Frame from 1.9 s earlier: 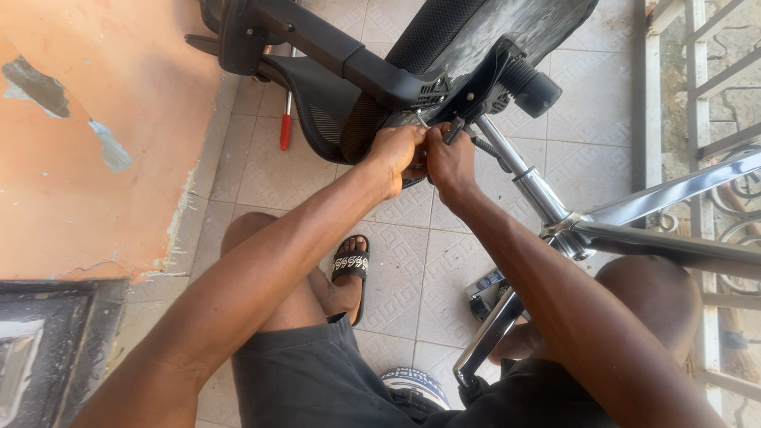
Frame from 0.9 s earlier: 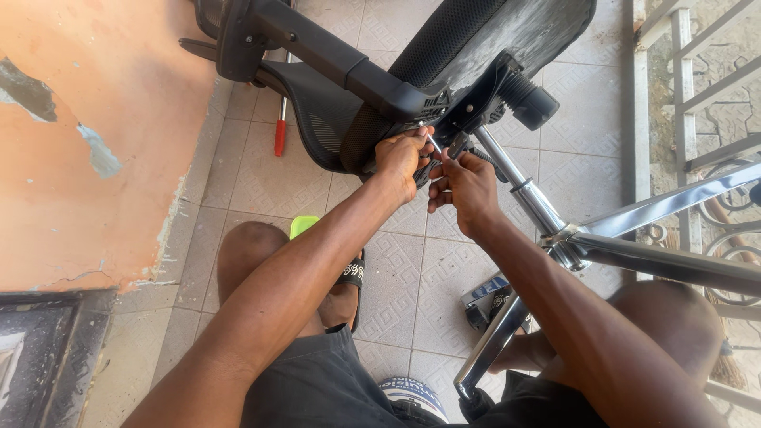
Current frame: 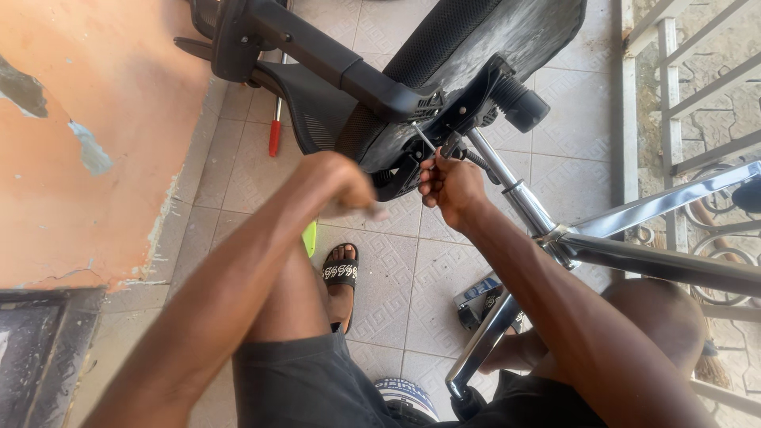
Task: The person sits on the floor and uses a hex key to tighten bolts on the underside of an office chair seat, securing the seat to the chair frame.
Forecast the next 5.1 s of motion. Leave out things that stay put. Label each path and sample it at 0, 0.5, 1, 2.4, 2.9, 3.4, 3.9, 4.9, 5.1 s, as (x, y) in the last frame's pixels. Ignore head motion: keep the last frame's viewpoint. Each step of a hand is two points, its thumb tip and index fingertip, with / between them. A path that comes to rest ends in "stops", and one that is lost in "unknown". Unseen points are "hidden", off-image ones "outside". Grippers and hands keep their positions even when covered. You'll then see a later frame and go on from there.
left hand: (393, 192)/(356, 191) (422, 155)/(402, 173) (420, 130)/(430, 135) (421, 128)/(428, 133) (426, 133)/(432, 134) (426, 129)/(432, 134) (426, 127)/(430, 135) stops
right hand: (444, 150)/(432, 165) (434, 146)/(440, 157) (431, 159)/(439, 151) (442, 151)/(434, 157) (456, 159)/(441, 161) (451, 154)/(443, 148) (456, 154)/(449, 146) (440, 155)/(434, 149) (451, 150)/(438, 147)

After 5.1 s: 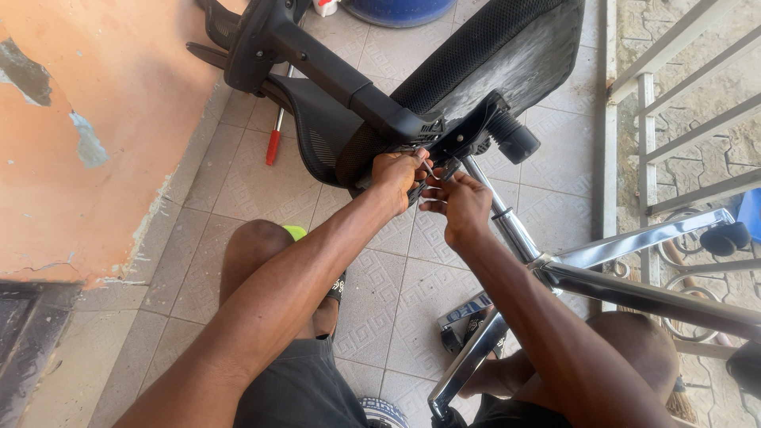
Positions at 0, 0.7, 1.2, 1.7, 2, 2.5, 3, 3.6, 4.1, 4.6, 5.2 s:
right hand: (448, 178)/(436, 174) (434, 177)/(428, 179) (452, 177)/(446, 172) (432, 190)/(424, 187) (446, 183)/(443, 176) (436, 188)/(420, 193) (454, 174)/(450, 183) (439, 183)/(443, 181) (442, 174)/(426, 178) (444, 175)/(433, 187) (433, 178)/(448, 191)

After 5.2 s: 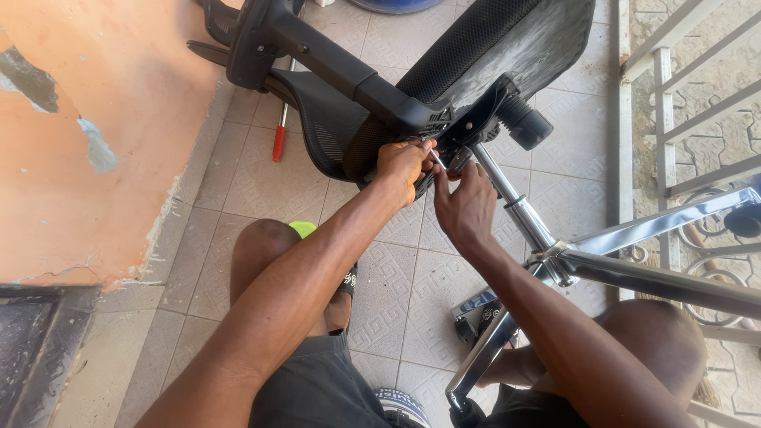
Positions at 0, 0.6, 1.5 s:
right hand: (438, 164)/(454, 178) (447, 162)/(445, 177) (458, 160)/(442, 174)

